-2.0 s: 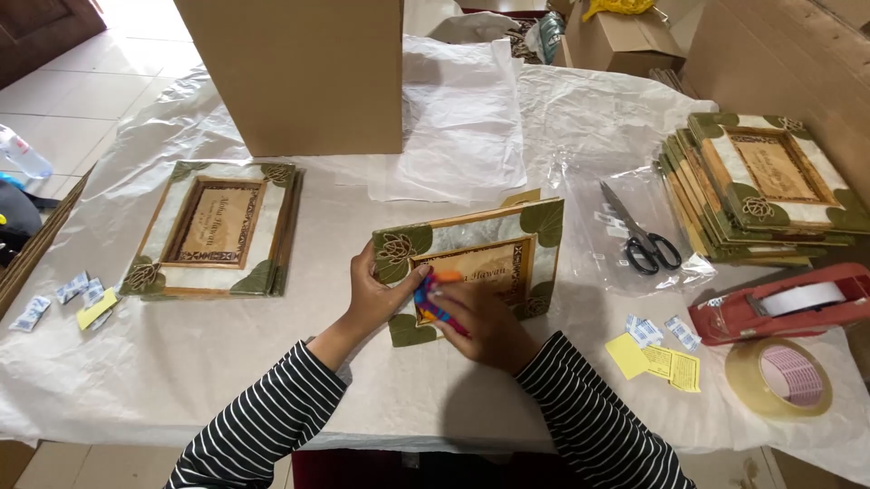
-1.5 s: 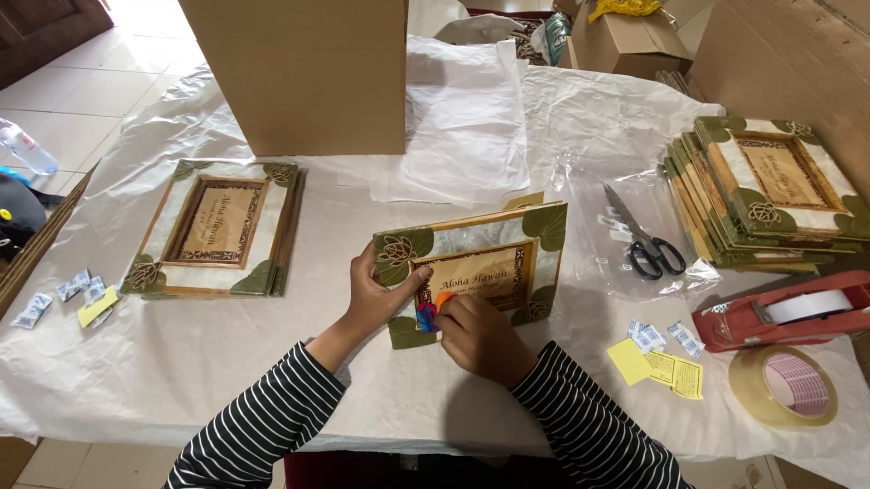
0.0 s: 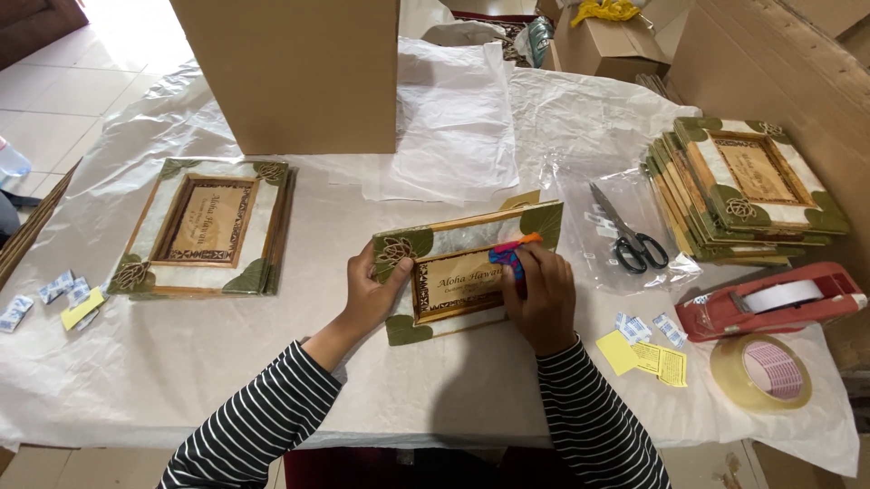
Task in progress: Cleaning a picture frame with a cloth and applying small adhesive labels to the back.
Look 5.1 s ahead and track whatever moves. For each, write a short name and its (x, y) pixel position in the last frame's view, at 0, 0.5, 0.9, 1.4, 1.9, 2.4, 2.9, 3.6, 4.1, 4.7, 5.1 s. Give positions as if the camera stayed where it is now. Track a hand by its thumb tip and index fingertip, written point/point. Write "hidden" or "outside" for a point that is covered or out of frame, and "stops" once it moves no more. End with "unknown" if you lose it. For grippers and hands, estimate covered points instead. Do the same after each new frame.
multicolored cleaning cloth: (513, 254) (422, 274) (419, 303) (421, 316) (469, 298) (503, 249) (416, 245) (528, 204) (544, 207) (575, 197) (554, 197)
left hand: (411, 255)/(411, 246) (399, 258)/(410, 247) (399, 259)/(408, 249) (402, 258)/(409, 251) (401, 257)/(410, 250) (387, 258)/(406, 256) (388, 254)/(410, 242) (382, 248)/(402, 236) stops
right hand: (508, 267)/(517, 250) (421, 309)/(423, 273) (429, 315)/(423, 307) (427, 327)/(426, 322) (478, 310)/(479, 302) (511, 262)/(509, 244) (411, 283)/(401, 246) (541, 204)/(538, 188) (554, 199)/(545, 191) (585, 198)/(589, 175) (558, 203)/(551, 183)

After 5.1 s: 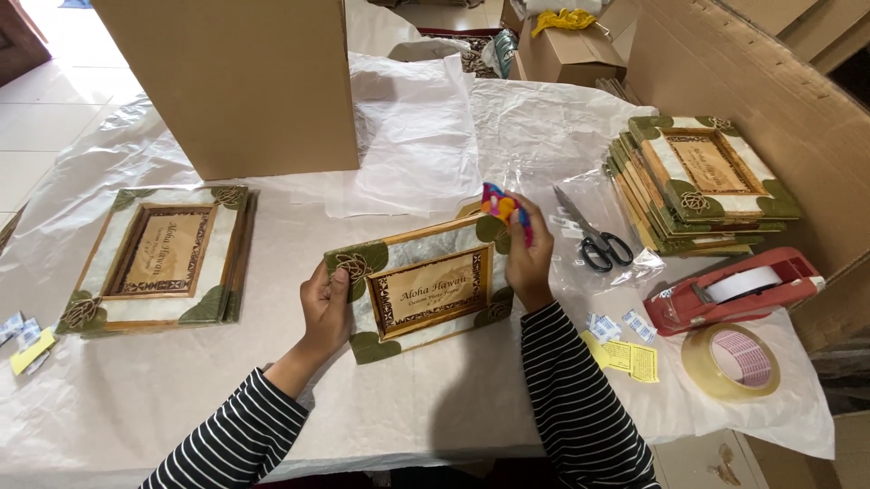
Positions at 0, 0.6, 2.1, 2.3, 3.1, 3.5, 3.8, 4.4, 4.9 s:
multicolored cleaning cloth: (504, 209) (486, 220) (498, 229) (512, 226) stops
left hand: (336, 273)/(356, 268) (328, 270)/(343, 261) (356, 280)/(351, 260) (354, 279)/(350, 259) (347, 280)/(343, 260) (345, 281)/(341, 262) (342, 285)/(336, 265) (345, 282)/(340, 261) (347, 279)/(342, 260)
right hand: (508, 215)/(500, 196) (503, 232)/(486, 198) (501, 227)/(497, 209) (516, 225)/(513, 207) (498, 231)/(500, 232) (492, 232)/(497, 237) (503, 226)/(503, 230) stops

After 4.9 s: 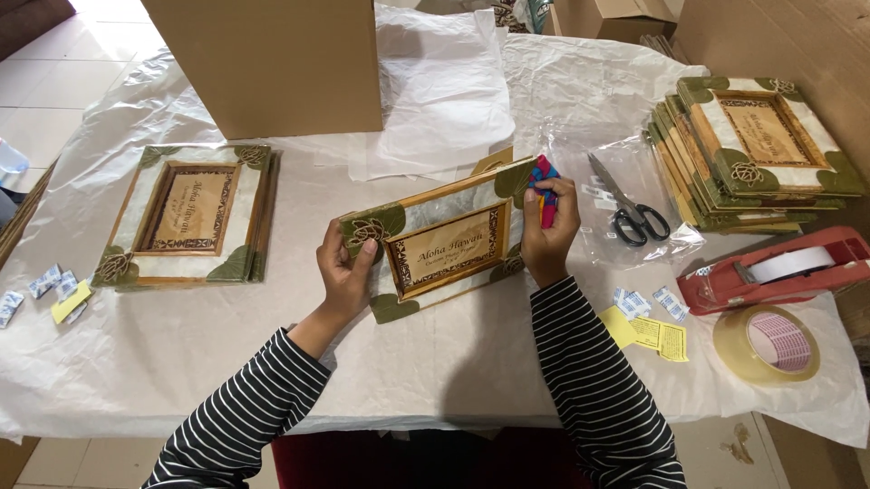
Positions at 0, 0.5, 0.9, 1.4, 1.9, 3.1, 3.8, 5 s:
multicolored cleaning cloth: (545, 186) (542, 189) (552, 188) (539, 190) (539, 191) (543, 188) (528, 194) (555, 206)
right hand: (533, 190)/(536, 191) (545, 186)/(543, 186) (562, 182)/(574, 172) (535, 191)/(549, 193) (527, 192)/(542, 193) (538, 189)/(541, 196) (521, 200)/(524, 204) (571, 201)/(582, 190)

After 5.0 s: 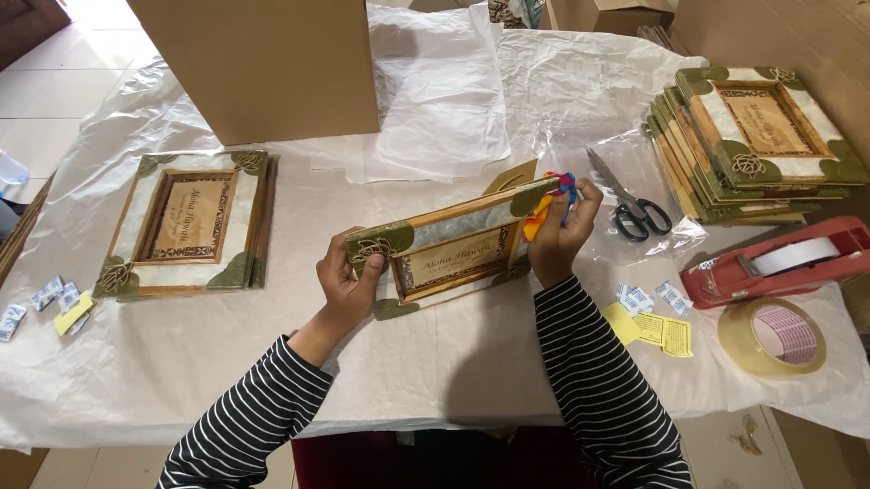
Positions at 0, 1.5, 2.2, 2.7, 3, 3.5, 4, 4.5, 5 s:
multicolored cleaning cloth: (551, 202) (553, 203) (557, 198) (556, 198) (557, 198) (552, 197) (542, 201) (569, 189) (524, 203)
left hand: (374, 255)/(368, 232) (396, 251)/(385, 239) (371, 237)/(384, 230) (371, 233)/(385, 227) (372, 234)/(383, 228) (368, 234)/(381, 225) (367, 228)/(384, 218) (367, 231)/(379, 214) (359, 226)/(370, 212)
right hand: (566, 197)/(577, 186) (573, 189)/(569, 186) (577, 188)/(556, 189) (572, 187)/(556, 191) (570, 190)/(557, 191) (563, 188)/(549, 193) (538, 190)/(540, 193) (572, 186)/(559, 183) (509, 207)/(517, 202)

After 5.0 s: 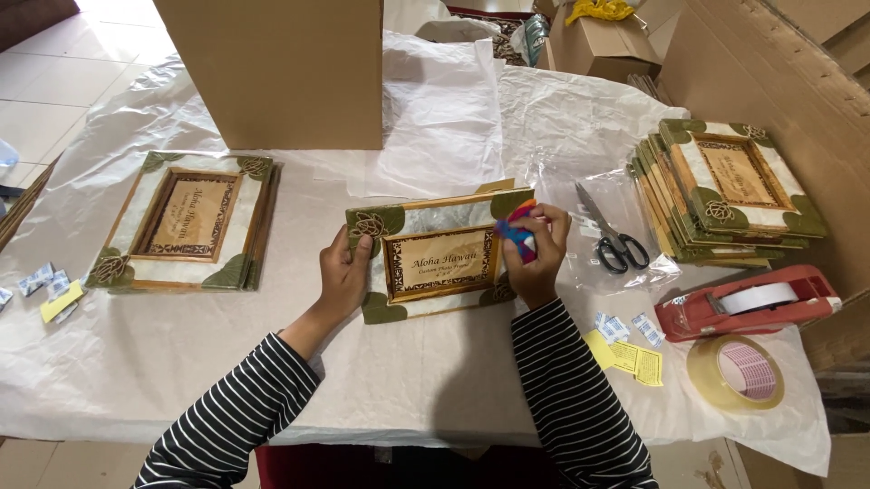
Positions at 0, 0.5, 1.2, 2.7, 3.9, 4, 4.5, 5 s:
left hand: (363, 238)/(375, 226) (353, 241)/(367, 240) (347, 229)/(360, 231) stops
right hand: (505, 232)/(514, 228) (503, 223)/(521, 221) (532, 214)/(535, 223) (497, 226)/(516, 197) (497, 227)/(515, 199) (497, 227)/(514, 199) (517, 220)/(515, 198) (503, 224)/(509, 199)

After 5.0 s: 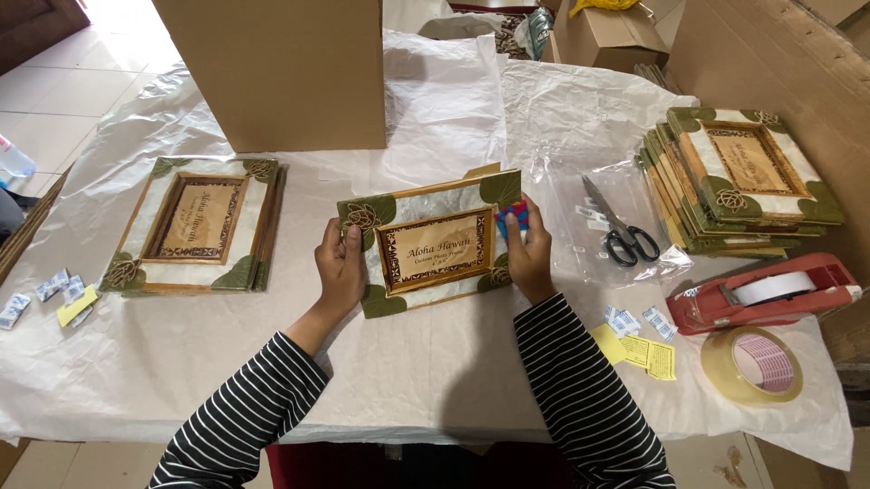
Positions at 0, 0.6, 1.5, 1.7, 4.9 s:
multicolored cleaning cloth: (514, 220) (511, 218) (521, 221) (523, 224) (542, 233)
right hand: (508, 216)/(514, 190) (500, 217)/(502, 201) (519, 211)/(501, 222) (511, 210)/(506, 221) (530, 222)/(523, 247)

